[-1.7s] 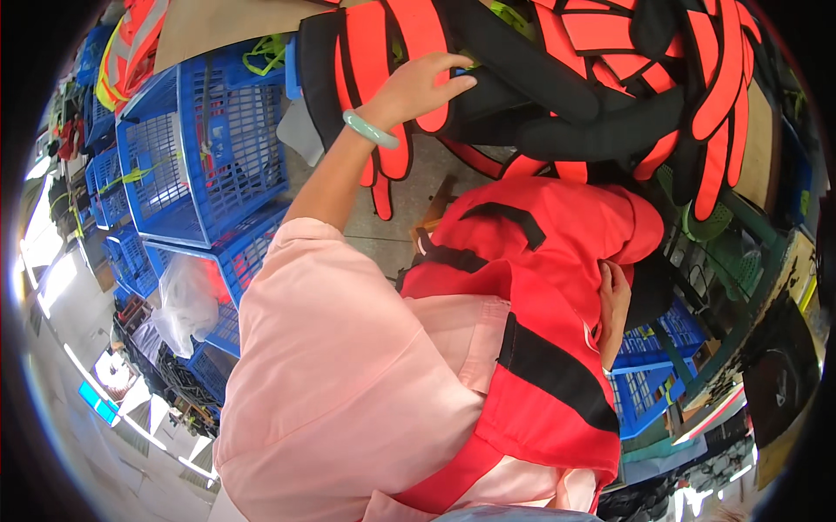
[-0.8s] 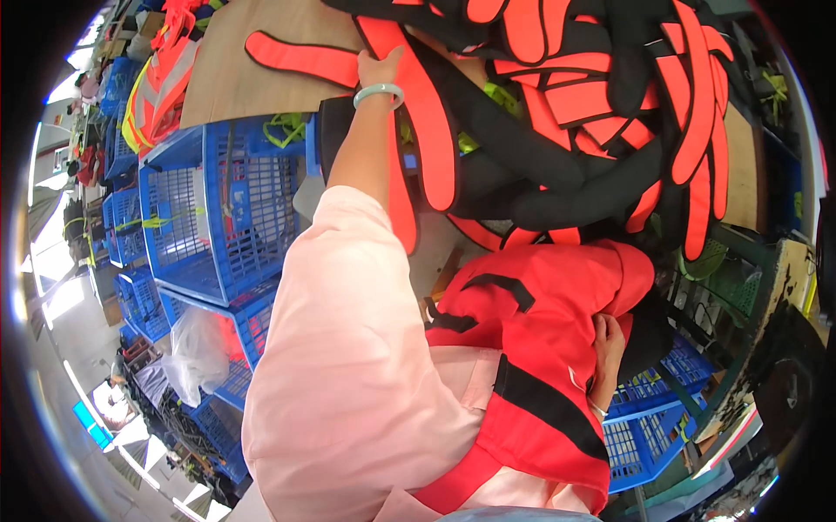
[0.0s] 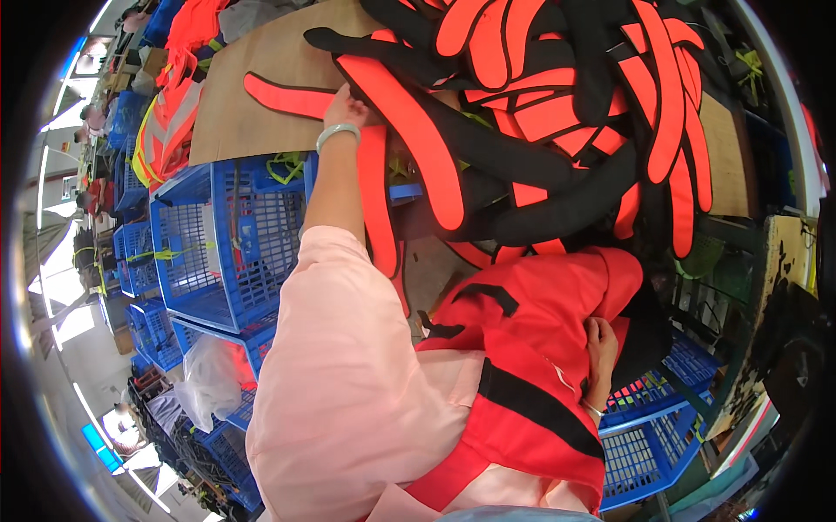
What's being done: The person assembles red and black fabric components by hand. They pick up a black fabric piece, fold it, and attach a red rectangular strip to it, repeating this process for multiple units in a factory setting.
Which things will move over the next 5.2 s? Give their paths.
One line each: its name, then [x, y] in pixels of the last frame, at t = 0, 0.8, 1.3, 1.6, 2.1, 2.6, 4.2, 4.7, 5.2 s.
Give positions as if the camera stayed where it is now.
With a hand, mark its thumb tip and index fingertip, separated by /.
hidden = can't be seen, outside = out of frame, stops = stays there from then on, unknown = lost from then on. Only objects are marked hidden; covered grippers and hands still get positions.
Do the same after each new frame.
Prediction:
red and black padded strap: hidden hidden hidden hidden hidden hidden outside [728, 431] [748, 408]
red and black padded strap: hidden hidden hidden hidden hidden hidden [689, 511] [714, 476] [738, 432]
red and black padded strap: hidden hidden hidden hidden hidden hidden [664, 399] [670, 416] [670, 416]
left hand: [342, 89]/[344, 84] outside unknown
right hand: [594, 322]/[590, 322] [591, 316]/[587, 317] [592, 314]/[588, 314] [632, 288]/[631, 277] [758, 193]/[744, 127] [678, 265]/[670, 241] outside [757, 421]/[758, 409] [770, 392]/[768, 384]

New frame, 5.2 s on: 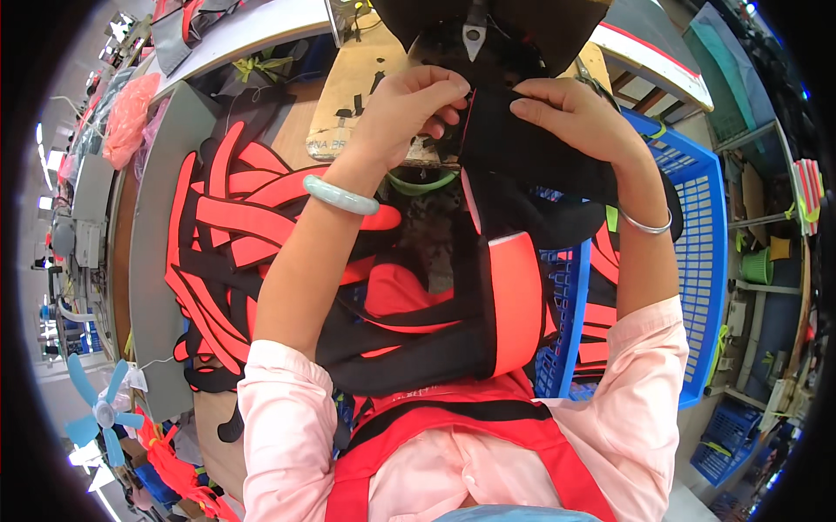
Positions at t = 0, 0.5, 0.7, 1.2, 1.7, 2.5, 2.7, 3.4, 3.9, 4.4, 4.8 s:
red and black padded strap: [542, 150] [545, 135] [547, 131] [548, 122] [551, 135] [548, 272] [588, 255] [610, 239] [547, 142] [540, 117] [568, 167]
red and black padded strap: [536, 215] [536, 215] [536, 215] [536, 215] [536, 215] [575, 259] [542, 301] [476, 258] [389, 136] [401, 97] [405, 156]
left hand: [463, 82]/[463, 88] [456, 66]/[457, 72] [457, 58]/[457, 65] [445, 54]/[447, 63] [486, 187]/[482, 156] [483, 212]/[500, 197] [515, 242]/[514, 237] [475, 226]/[478, 221] [430, 94]/[422, 101] [433, 58]/[424, 66] [417, 117]/[422, 105]
right hand: [513, 106]/[515, 100] [506, 87]/[510, 80] [505, 82]/[510, 75] [511, 82]/[511, 72] [526, 107]/[525, 92] [531, 285]/[542, 246] [603, 236]/[598, 228] [565, 196]/[566, 185] [520, 95]/[539, 111] [518, 67]/[528, 76] [555, 107]/[564, 129]

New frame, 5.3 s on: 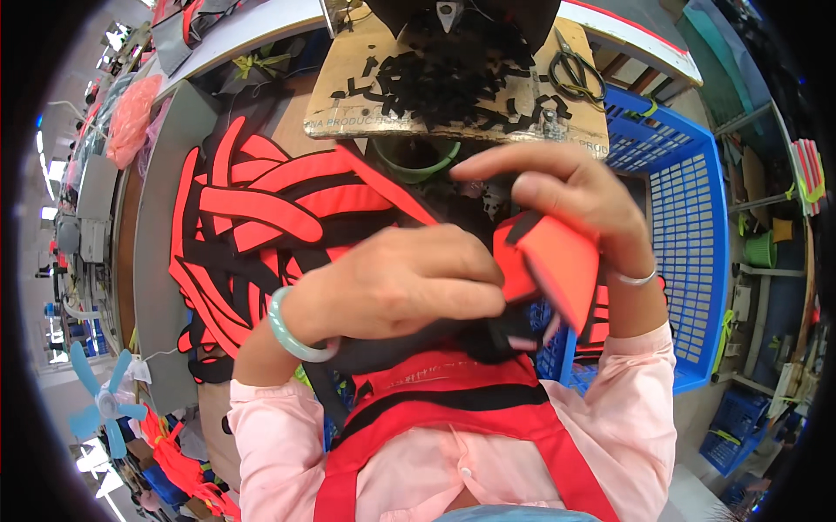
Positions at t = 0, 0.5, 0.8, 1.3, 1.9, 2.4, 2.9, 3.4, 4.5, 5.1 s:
red and black padded strap: [562, 268] [553, 248] [534, 172] [533, 131] [540, 118] [543, 95] [546, 94] [568, 134] [544, 203] [521, 120]
red and black padded strap: [512, 268] [482, 200] [482, 118] [473, 92] [470, 87] [469, 76] [471, 73] [499, 103] [489, 135] [474, 70]
red and black padded strap: [468, 192] [468, 192] [468, 192] [468, 192] [468, 192] [468, 192] [468, 192] [471, 196] [379, 169] [379, 83]
left hand: [461, 298]/[489, 300] [447, 161]/[465, 155] [446, 88]/[453, 94] [447, 55]/[449, 66] [448, 48]/[446, 59] [440, 40]/[441, 44] [440, 35]/[443, 40] [475, 131]/[484, 124] [441, 115]/[432, 123] [426, 45]/[421, 52]
right hand: [517, 187]/[481, 175] [537, 178]/[555, 179] [529, 107]/[550, 114] [518, 68]/[544, 84] [519, 56]/[541, 73] [516, 41]/[533, 57] [519, 39]/[535, 56] [547, 72]/[558, 93] [518, 130]/[538, 126] [492, 62]/[516, 68]

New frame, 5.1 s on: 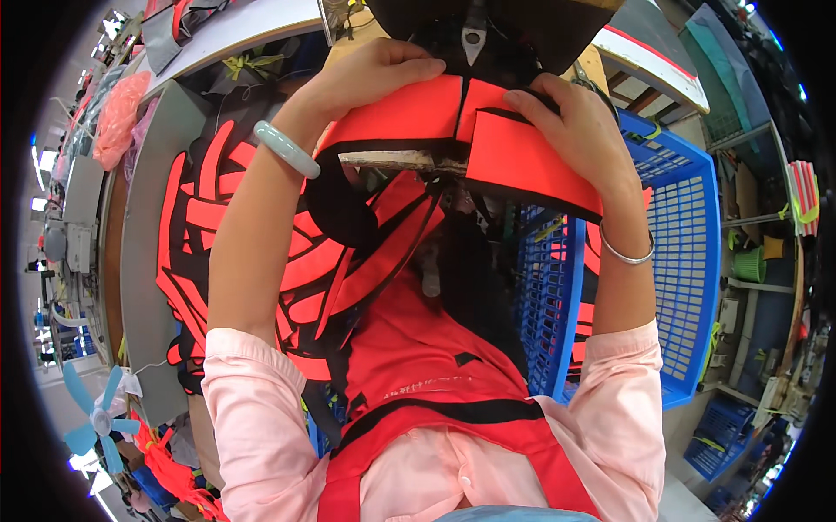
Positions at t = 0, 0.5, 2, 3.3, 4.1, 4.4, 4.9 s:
red and black padded strap: [536, 163] [537, 145] hidden hidden hidden hidden hidden
red and black padded strap: [385, 120] [391, 103] [391, 135] [493, 247] [535, 168] [525, 137] [524, 128]
left hand: [437, 69]/[428, 73] [434, 53]/[429, 51] [449, 97]/[447, 87] [435, 186]/[443, 173] [454, 97]/[458, 112] [445, 73]/[450, 89] [450, 61]/[454, 72]
right hand: [512, 98]/[533, 102] [516, 79]/[537, 81] [481, 88]/[476, 94] [506, 178]/[478, 174] [501, 110]/[502, 114] [492, 86]/[494, 93] [494, 71]/[494, 74]

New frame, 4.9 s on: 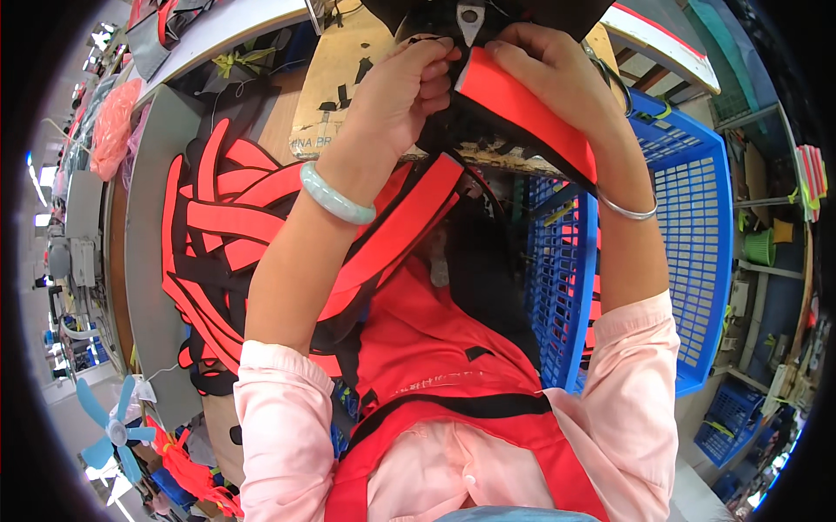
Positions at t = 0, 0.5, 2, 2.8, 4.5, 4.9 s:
red and black padded strap: [533, 115] [564, 122] [542, 316] [562, 161] [626, 252] [597, 316]
red and black padded strap: hidden hidden [478, 344] [495, 107] [564, 173] [530, 295]
red and black padded strap: hidden hidden hidden [523, 221] [523, 221] [506, 247]
left hand: [446, 43]/[451, 55] [431, 47]/[441, 60] [494, 286]/[512, 253] [457, 64]/[449, 68] [498, 203]/[493, 178] [500, 231]/[527, 211]
right hand: [496, 51]/[496, 54] [537, 47]/[538, 56] [513, 259]/[513, 245] [508, 89]/[515, 84] [593, 167]/[580, 138] [564, 256]/[550, 233]

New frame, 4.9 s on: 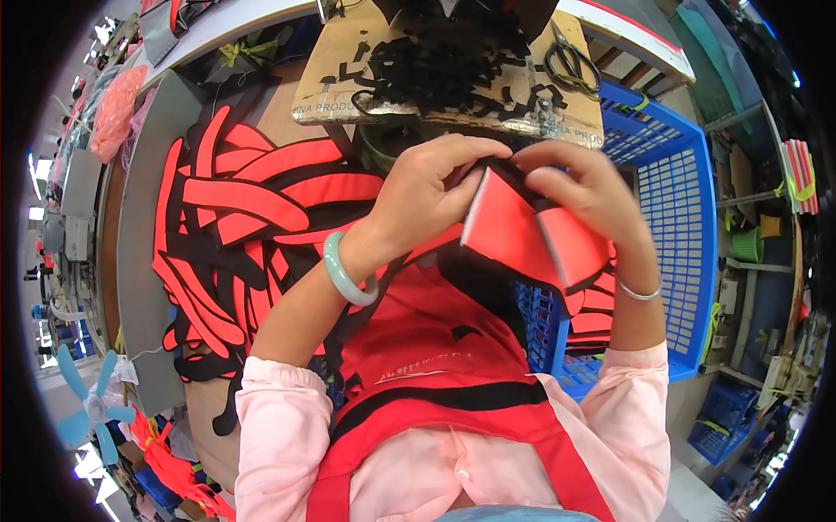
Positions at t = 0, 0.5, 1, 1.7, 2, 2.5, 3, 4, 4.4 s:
red and black padded strap: [575, 248] [522, 286] [624, 284] [557, 115] [552, 97] [548, 91] [653, 253] hidden hidden
red and black padded strap: [507, 228] [470, 236] [541, 254] [477, 72] [472, 58] [466, 48] [618, 200] hidden hidden
red and black padded strap: [483, 188] [457, 217] [426, 253] [399, 77] [399, 65] [398, 54] [406, 147] [424, 230] [606, 176]
left hand: [476, 168]/[500, 150] [439, 193]/[472, 172] [458, 206]/[463, 210] [427, 33]/[425, 49] [424, 24]/[426, 35] [418, 13]/[425, 25] [424, 96]/[428, 109] [385, 208]/[398, 189] [448, 103]/[453, 95]
right hand: [535, 186]/[523, 173] [491, 221]/[501, 211] [556, 206]/[571, 191] [494, 45]/[518, 60] [491, 36]/[516, 50] [487, 27]/[506, 39] [641, 176]/[650, 190] [419, 190]/[442, 191] [495, 103]/[529, 110]

